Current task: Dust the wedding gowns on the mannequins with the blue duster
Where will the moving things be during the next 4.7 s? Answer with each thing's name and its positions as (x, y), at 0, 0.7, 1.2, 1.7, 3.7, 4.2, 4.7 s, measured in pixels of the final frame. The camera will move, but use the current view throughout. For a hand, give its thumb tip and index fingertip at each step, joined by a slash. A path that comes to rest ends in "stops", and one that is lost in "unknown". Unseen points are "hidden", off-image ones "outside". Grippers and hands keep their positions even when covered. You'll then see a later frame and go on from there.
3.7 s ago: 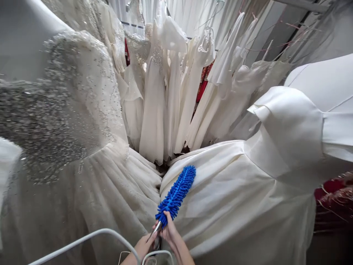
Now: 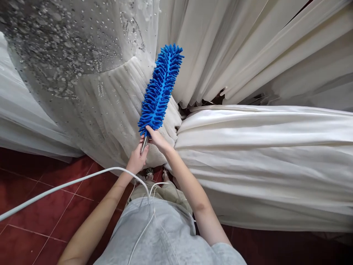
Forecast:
blue microfiber duster: (157, 99) (161, 101) (162, 113) (164, 101) (172, 115) (168, 109) (164, 94)
left hand: (148, 148)/(149, 150) (147, 148)/(149, 150) (158, 144)/(159, 144) (167, 138)/(165, 136) (172, 141)/(173, 148) (170, 136)/(173, 143) (170, 128)/(173, 136)
right hand: (146, 127)/(143, 135) (147, 127)/(144, 134) (157, 126)/(154, 132) (162, 120)/(161, 127) (170, 126)/(167, 131) (168, 120)/(165, 127) (166, 112)/(164, 117)

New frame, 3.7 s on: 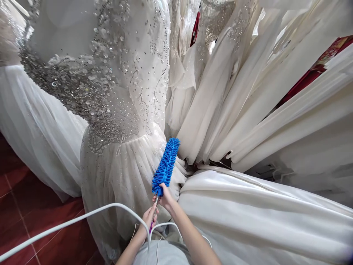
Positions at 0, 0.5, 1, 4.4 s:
blue microfiber duster: (164, 174) (162, 168) (160, 155) (150, 167)
left hand: (156, 202)/(157, 212) (156, 196)/(158, 206) (157, 188)/(160, 197) unknown
right hand: (161, 184)/(156, 189) (160, 178)/(154, 185) (158, 171)/(155, 176) (142, 184)/(141, 192)

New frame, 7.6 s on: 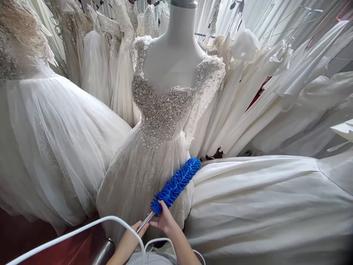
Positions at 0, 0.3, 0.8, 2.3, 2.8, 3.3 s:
blue microfiber duster: (172, 191) (164, 169) (171, 170) (163, 176) (168, 173) (172, 170)
left hand: (148, 224)/(145, 234) (142, 206)/(142, 210) (148, 205)/(144, 215) (139, 211)/(139, 211) (147, 209)/(146, 213) (155, 207)/(154, 211)
right hand: (160, 199)/(153, 208) (150, 185)/(147, 186) (157, 186)/(154, 186) unknown

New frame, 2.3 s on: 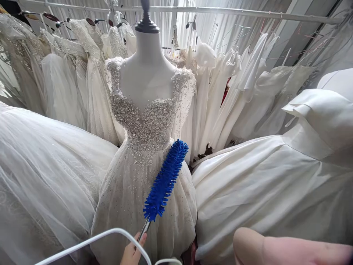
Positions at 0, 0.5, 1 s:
blue microfiber duster: (163, 188) (166, 183) (170, 178)
left hand: (145, 235)/(145, 235) (154, 229)/(154, 233) (162, 223)/(162, 228)

